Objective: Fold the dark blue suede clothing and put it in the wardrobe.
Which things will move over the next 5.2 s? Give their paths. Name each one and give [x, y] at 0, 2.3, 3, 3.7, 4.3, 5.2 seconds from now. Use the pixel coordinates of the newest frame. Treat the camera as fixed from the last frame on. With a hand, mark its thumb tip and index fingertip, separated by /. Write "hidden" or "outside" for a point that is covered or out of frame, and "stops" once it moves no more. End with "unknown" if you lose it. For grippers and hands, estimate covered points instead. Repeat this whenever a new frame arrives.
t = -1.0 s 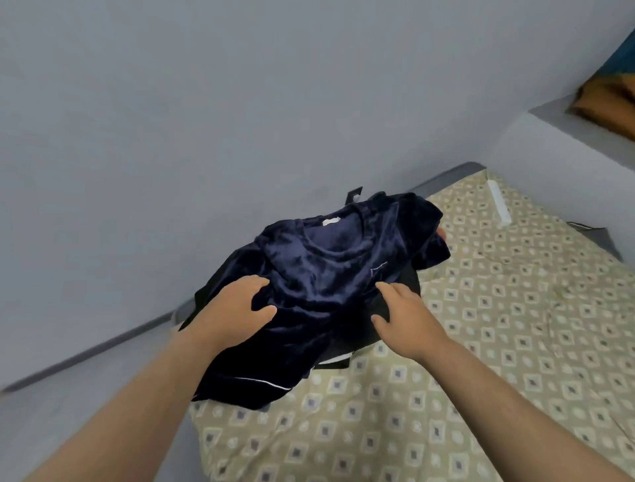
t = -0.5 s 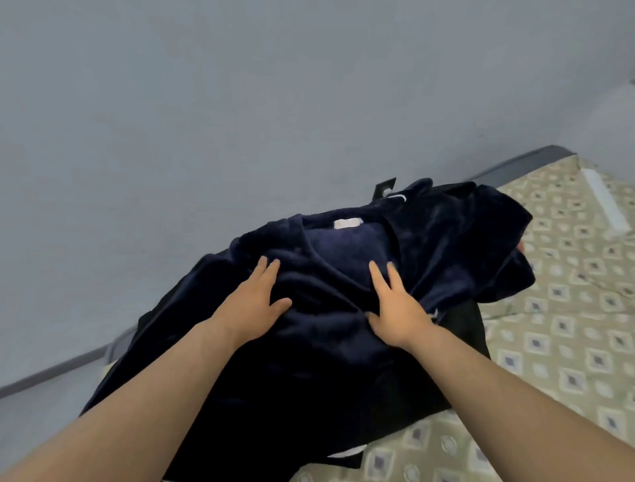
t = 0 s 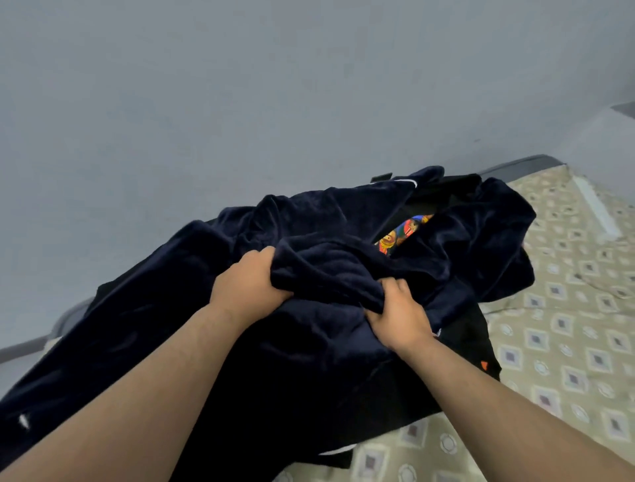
dark blue velvet top: [317, 308] hidden hidden hidden outside outside

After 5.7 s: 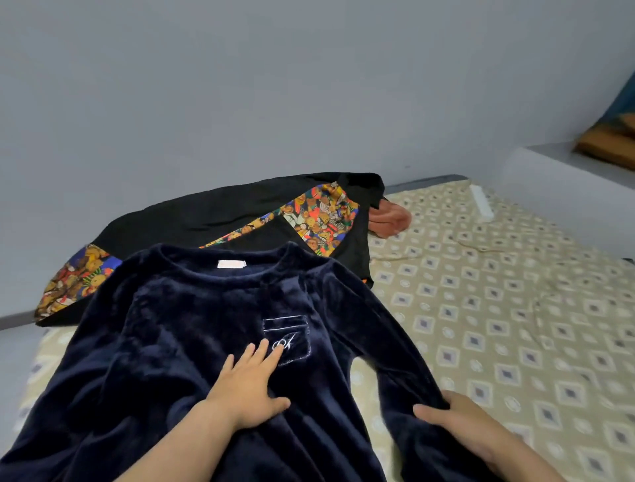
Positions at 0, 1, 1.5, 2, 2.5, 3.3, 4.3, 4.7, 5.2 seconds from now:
dark blue velvet top: [208, 378] [254, 347] [270, 341] [315, 338] [328, 330] [366, 313] [359, 312] [301, 323] [266, 372]
left hand: [288, 399]/[279, 339] [399, 373]/[377, 330] [397, 372]/[375, 327] [376, 357]/[365, 355] [422, 358]/[414, 318] [473, 341]/[457, 298] [479, 286]/[475, 299] [366, 274]/[368, 273] [256, 299]/[248, 287]
right hand: [412, 411]/[414, 417] [470, 354]/[469, 350] [497, 338]/[499, 328] [471, 343]/[500, 324] [495, 319]/[497, 309] [533, 330]/[575, 329] [470, 319]/[471, 304] [433, 335]/[445, 304] [401, 315]/[401, 302]

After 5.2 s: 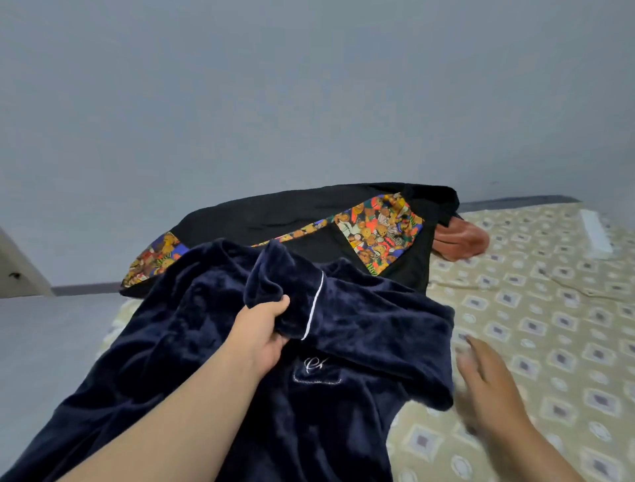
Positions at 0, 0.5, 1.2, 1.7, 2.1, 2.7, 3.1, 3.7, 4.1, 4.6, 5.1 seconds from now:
dark blue velvet top: [288, 383] [242, 391] [220, 381] [156, 421] [163, 411] [219, 388] [245, 370] [230, 370] [223, 370] [223, 391] [246, 395]
left hand: [289, 304]/[286, 290] [177, 333]/[178, 326] outside outside [39, 399]/[73, 390] outside [76, 376]/[81, 404] [7, 344]/[24, 341] [5, 307]/outside [178, 388]/[189, 365] [232, 385]/[240, 336]
right hand: [454, 355]/[458, 338] [286, 362]/[295, 329] [83, 418]/[102, 388] outside outside [91, 390]/[86, 356] [100, 397]/[118, 356] [91, 392]/[118, 354] [103, 342]/[105, 334] [192, 320]/[194, 316] [229, 306]/[238, 314]

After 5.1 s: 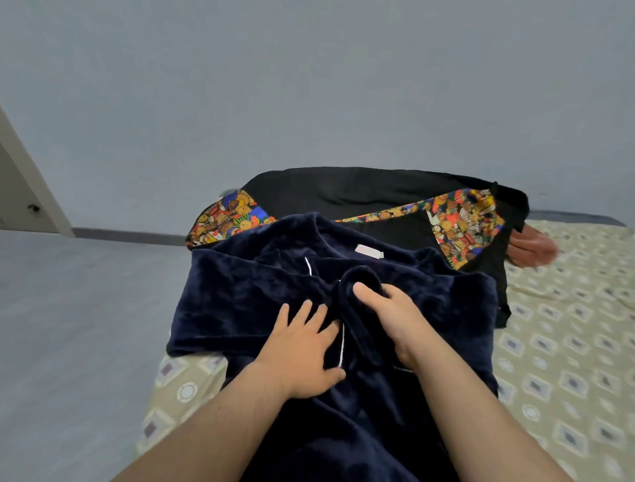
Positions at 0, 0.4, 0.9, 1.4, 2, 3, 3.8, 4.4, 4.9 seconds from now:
dark blue velvet top: [362, 378] [343, 371] [354, 366] [356, 363] [347, 328] [362, 387] [385, 413] [445, 414] outside
left hand: [342, 365]/[340, 315] [212, 296]/[191, 293] [288, 294]/[276, 261] [294, 276]/[289, 271] [274, 240]/[248, 225] [127, 452]/[117, 433] [54, 452]/[83, 405] outside outside
right hand: [352, 285]/[349, 293] [354, 303]/[364, 300] [495, 296]/[483, 309] [459, 316]/[463, 308] [455, 256]/[481, 267] outside outside outside outside

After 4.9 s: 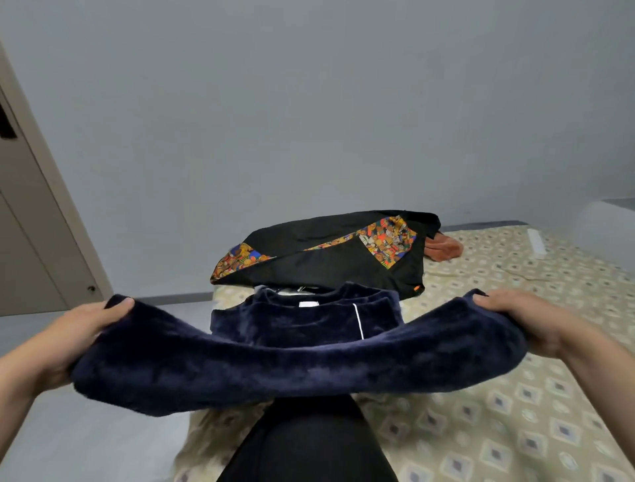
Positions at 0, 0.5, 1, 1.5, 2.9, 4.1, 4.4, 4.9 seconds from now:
dark blue velvet top: [303, 358] [303, 353] [301, 341] [303, 343] [302, 344] [300, 254] [304, 275] [307, 334]
left hand: [130, 303]/[138, 316] [164, 325]/[167, 326] [195, 285]/[189, 286] [275, 345]/[264, 317] [219, 337]/[222, 349] [206, 239]/[201, 226] [197, 292]/[190, 281] [202, 368]/[209, 361]
right hand: [471, 304]/[465, 317] [432, 306]/[428, 312] [402, 277]/[407, 276] [344, 339]/[347, 317] [390, 318]/[388, 326] [412, 234]/[410, 223] [420, 283]/[413, 270] [419, 346]/[420, 353]

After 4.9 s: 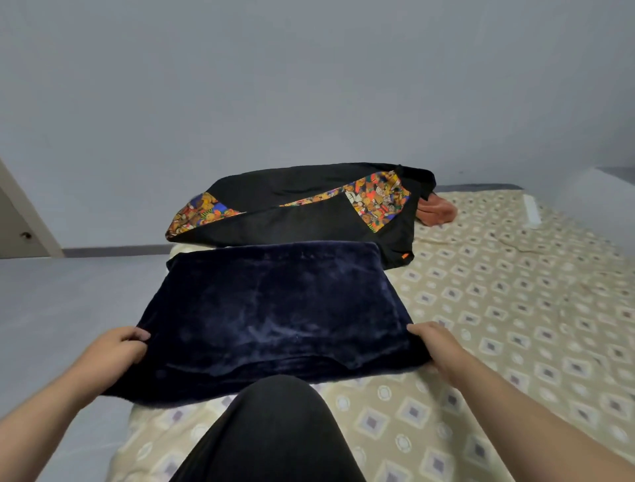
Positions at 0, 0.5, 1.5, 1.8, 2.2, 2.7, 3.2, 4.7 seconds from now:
dark blue velvet top: [278, 313] [270, 314] [221, 314] [211, 314] [206, 301] [193, 317] [207, 323] [51, 404]
left hand: [142, 355]/[153, 344] [252, 346]/[227, 302] [170, 264]/[210, 277] [200, 292]/[218, 302] [200, 266]/[207, 243] [167, 284]/[164, 253] [203, 292]/[194, 270] outside
right hand: [407, 328]/[407, 335] [385, 328]/[385, 328] [202, 312]/[202, 262] [251, 301]/[242, 280] [246, 280]/[242, 266] [222, 295]/[227, 266] [224, 312]/[238, 277] [101, 341]/[115, 318]

